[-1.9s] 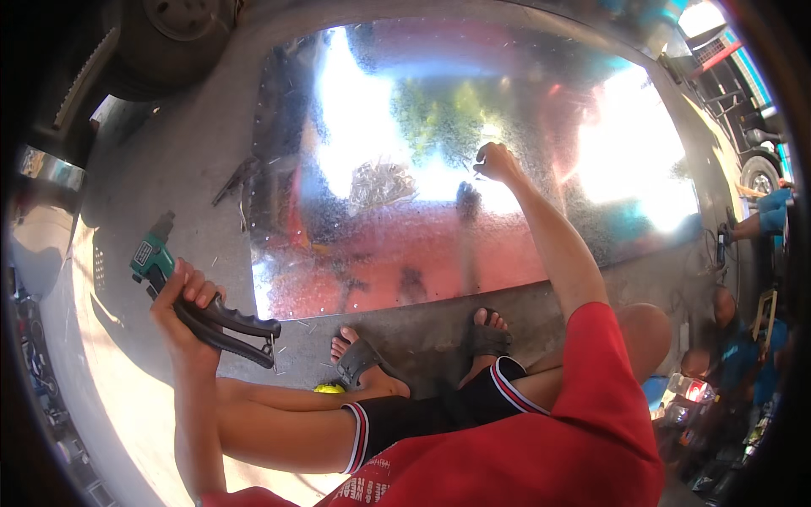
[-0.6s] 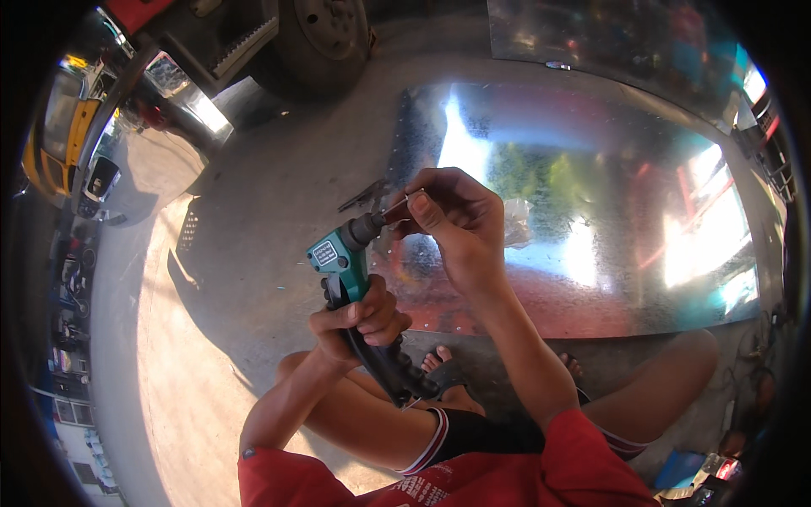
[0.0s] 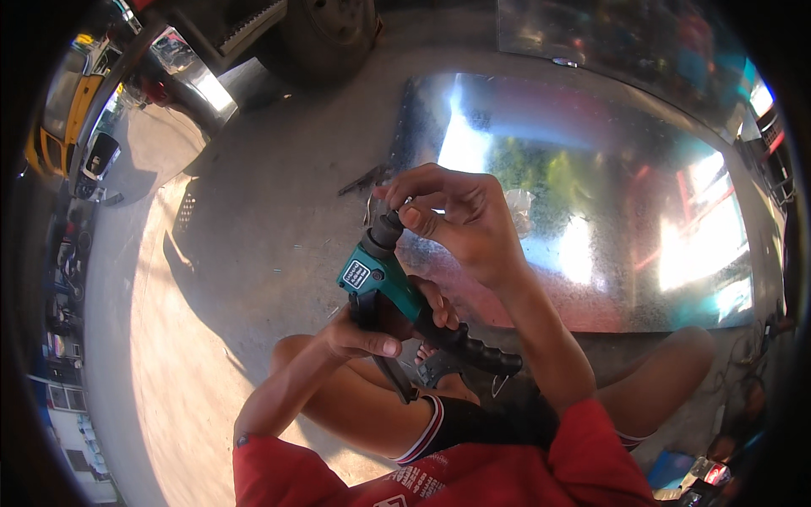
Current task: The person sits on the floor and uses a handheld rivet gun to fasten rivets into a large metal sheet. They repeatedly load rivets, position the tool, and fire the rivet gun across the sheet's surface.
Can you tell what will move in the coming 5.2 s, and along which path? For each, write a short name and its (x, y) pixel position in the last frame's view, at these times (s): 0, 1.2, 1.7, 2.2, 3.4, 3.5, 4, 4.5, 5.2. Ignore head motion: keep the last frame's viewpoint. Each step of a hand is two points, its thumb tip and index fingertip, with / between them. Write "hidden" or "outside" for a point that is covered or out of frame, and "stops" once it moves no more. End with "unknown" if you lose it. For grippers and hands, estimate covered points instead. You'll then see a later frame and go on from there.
teal and black hand rivet gun: (395, 298) (412, 289) (413, 288) (470, 277) (492, 282) (493, 282) (490, 283) (488, 283) (540, 264)
silver blind rivet: (405, 203) (465, 226) (463, 223) (486, 227) hidden hidden (493, 249) (495, 246) (576, 204)
left hand: (392, 353)/(435, 306) (431, 309)/(436, 286) (430, 302)/(419, 287) (473, 280)/(484, 272) (485, 254)/(497, 266) (484, 254)/(497, 266) (481, 257)/(497, 271) (477, 263)/(495, 272) (510, 260)/(546, 264)
right hand: (399, 214)/(394, 200) (436, 220)/(432, 253) (435, 212)/(431, 251) (550, 195)/(531, 194) (504, 281)/(513, 276) (503, 282)/(513, 278) (500, 283)/(509, 280) (504, 274)/(509, 277) (532, 223)/(551, 235)

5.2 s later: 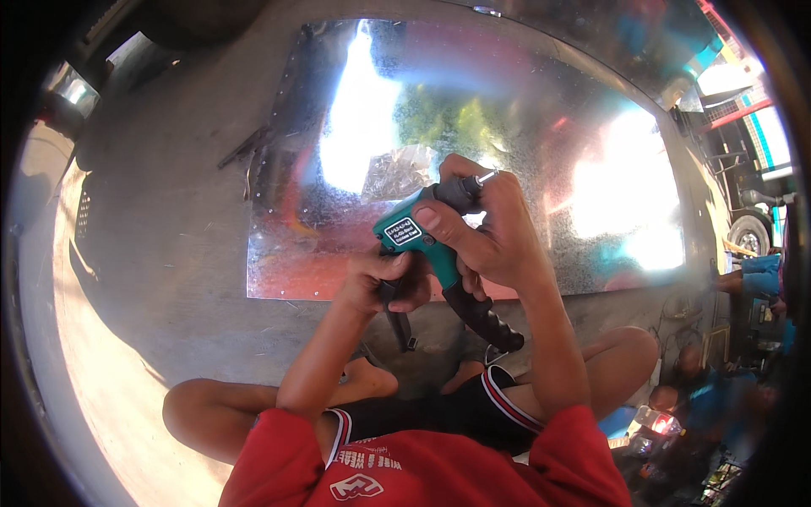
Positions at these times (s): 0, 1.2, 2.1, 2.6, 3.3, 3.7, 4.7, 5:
teal and black hand rivet gun: (435, 260) (476, 351) (477, 396) (484, 376) (470, 338) (466, 326) (456, 303) (454, 298)
silver blind rivet: (487, 177) (596, 292) (573, 353) (589, 335) (590, 271) (585, 267) (559, 243) (549, 240)
left hand: (393, 256)/(445, 253) (422, 360)/(473, 334) (406, 343)/(463, 437) (445, 359)/(496, 369) (435, 339)/(510, 317) (453, 354)/(501, 299) (446, 336)/(473, 291) (454, 322)/(469, 266)
right hand: (418, 213)/(449, 221) (444, 325)/(527, 291) (501, 337)/(512, 317) (494, 336)/(520, 288) (533, 309)/(542, 258) (547, 302)/(538, 263) (492, 316)/(476, 231) (472, 304)/(473, 237)

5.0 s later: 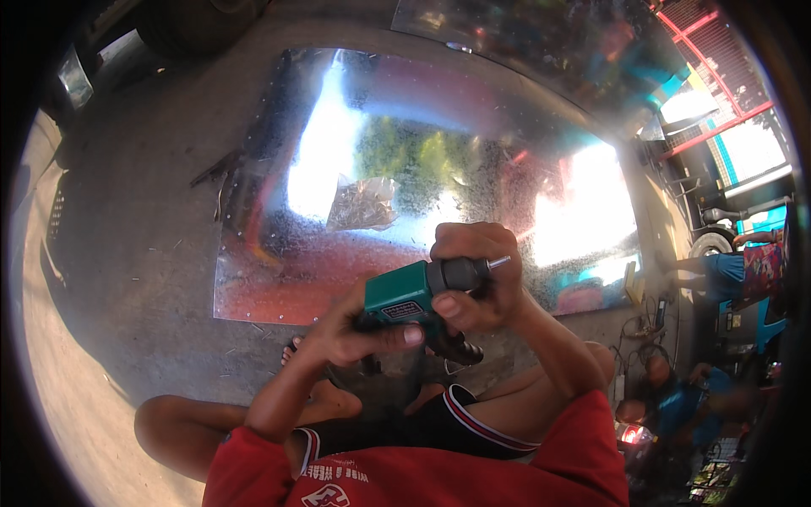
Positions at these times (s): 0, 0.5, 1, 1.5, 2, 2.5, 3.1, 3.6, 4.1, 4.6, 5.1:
teal and black hand rivet gun: (416, 313) (402, 282) (403, 263) (374, 275) (371, 270) (376, 262) (374, 267) (368, 267) (370, 263) stops
silver blind rivet: (499, 261) (459, 205) (383, 216) (355, 241) hidden hidden hidden hidden hidden hidden hidden
left hand: (416, 336)/(429, 287) (410, 333)/(422, 262) (388, 250)/(407, 248) (360, 260)/(376, 263) (340, 256)/(371, 255) (369, 276)/(395, 290) (343, 284)/(384, 289) (344, 287)/(383, 298) (340, 293)/(373, 278) (344, 289)/(382, 300) (347, 287)/(389, 289)
right hand: (432, 315)/(432, 259) (449, 254)/(442, 229) (415, 326)/(417, 305) (390, 312)/(391, 298) (381, 288)/(380, 295) (365, 253)/(380, 254) (362, 272)/(374, 277) (346, 263)/(370, 278) (357, 276)/(369, 277) (354, 261)/(371, 272) (356, 265)/(371, 277)

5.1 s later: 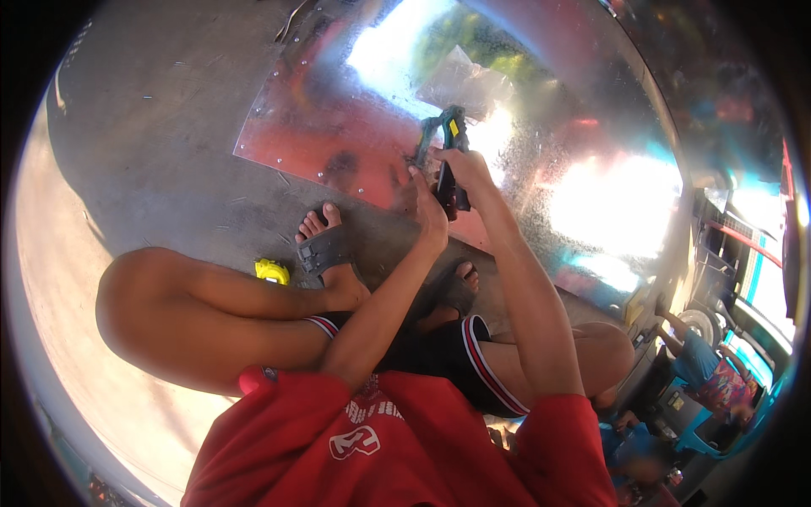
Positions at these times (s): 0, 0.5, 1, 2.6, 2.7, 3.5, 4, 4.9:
teal and black hand rivet gun: (452, 155) (452, 154) (450, 153) (447, 151) (447, 152) (449, 157) (479, 164) (393, 141)
left hand: (412, 169)/(453, 190) (406, 169)/(443, 181) (409, 169)/(449, 185) (398, 170)/(440, 177) (400, 164)/(446, 181) (416, 171)/(445, 183) (464, 146)/(468, 167) (385, 136)/(395, 132)
right hand: (434, 150)/(442, 170) (433, 158)/(444, 170) (430, 157)/(440, 170) (426, 156)/(435, 169) (427, 148)/(432, 163) (430, 164)/(434, 171) (447, 192)/(477, 158) (476, 106)/(477, 102)

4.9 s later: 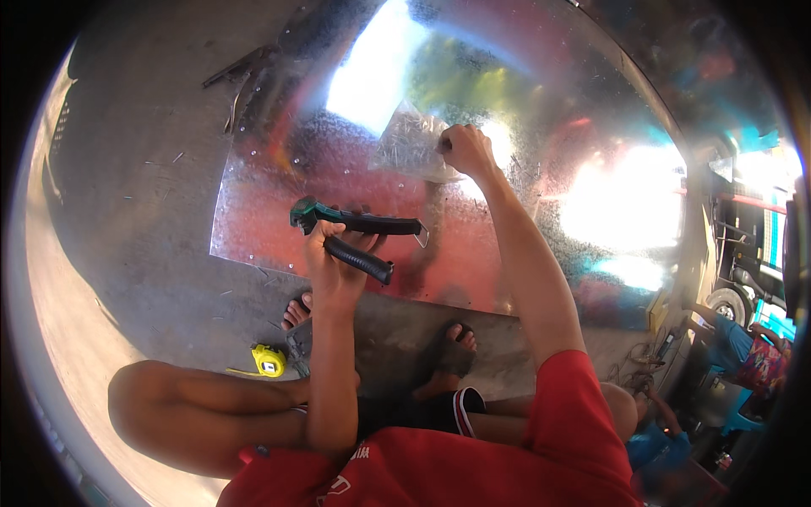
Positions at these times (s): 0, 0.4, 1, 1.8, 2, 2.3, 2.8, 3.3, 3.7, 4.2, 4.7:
teal and black hand rivet gun: (345, 228) (387, 249) (366, 265) (444, 298) (446, 302) (456, 306) (462, 329) (458, 326) (476, 352) (484, 371) (514, 394)
silver blind rivet: hidden (491, 153) (445, 223) (504, 269) (517, 262) (535, 271) (572, 280) (574, 303) (613, 266) (606, 268) (613, 319)
left hand: (336, 225)/(346, 218) (382, 245)/(396, 224) (359, 240)/(383, 232) (440, 308)/(463, 292) (466, 319)/(487, 296) (444, 322)/(495, 306) (454, 329)/(493, 296) (483, 312)/(485, 307) (446, 364)/(486, 343) (457, 386)/(505, 352) (487, 433)/(570, 375)
right hand: (444, 152)/(444, 148) (472, 149)/(473, 150) (441, 227)/(439, 226) (491, 273)/(482, 271) (515, 268)/(505, 267) (526, 270)/(511, 268) (565, 283)/(551, 277) (563, 304)/(565, 279) (614, 275)/(621, 246) (596, 273)/(600, 241) (607, 340)/(610, 271)

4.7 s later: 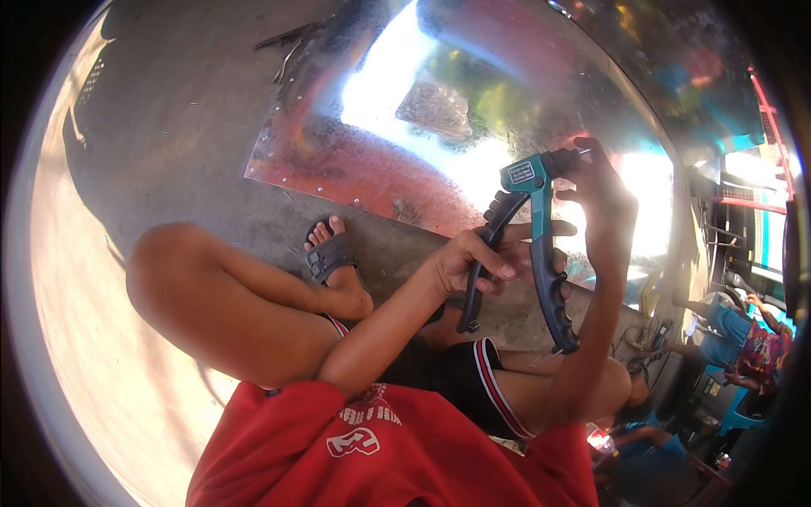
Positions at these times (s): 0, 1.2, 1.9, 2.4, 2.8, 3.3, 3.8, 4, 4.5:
teal and black hand rivet gun: (526, 234) (430, 250) (429, 247) (420, 248) stops
left hand: (509, 268)/(570, 226) (437, 226)/(434, 248) (393, 253)/(434, 262) (386, 252)/(428, 272) (382, 249)/(430, 258) stops
right hand: (584, 160)/(577, 135) (430, 227)/(437, 217) (404, 253)/(412, 266) (406, 244)/(425, 261) (400, 254)/(415, 266) (406, 255)/(420, 268) (404, 247)/(418, 262) (396, 260)/(413, 271) (404, 253)/(419, 268)

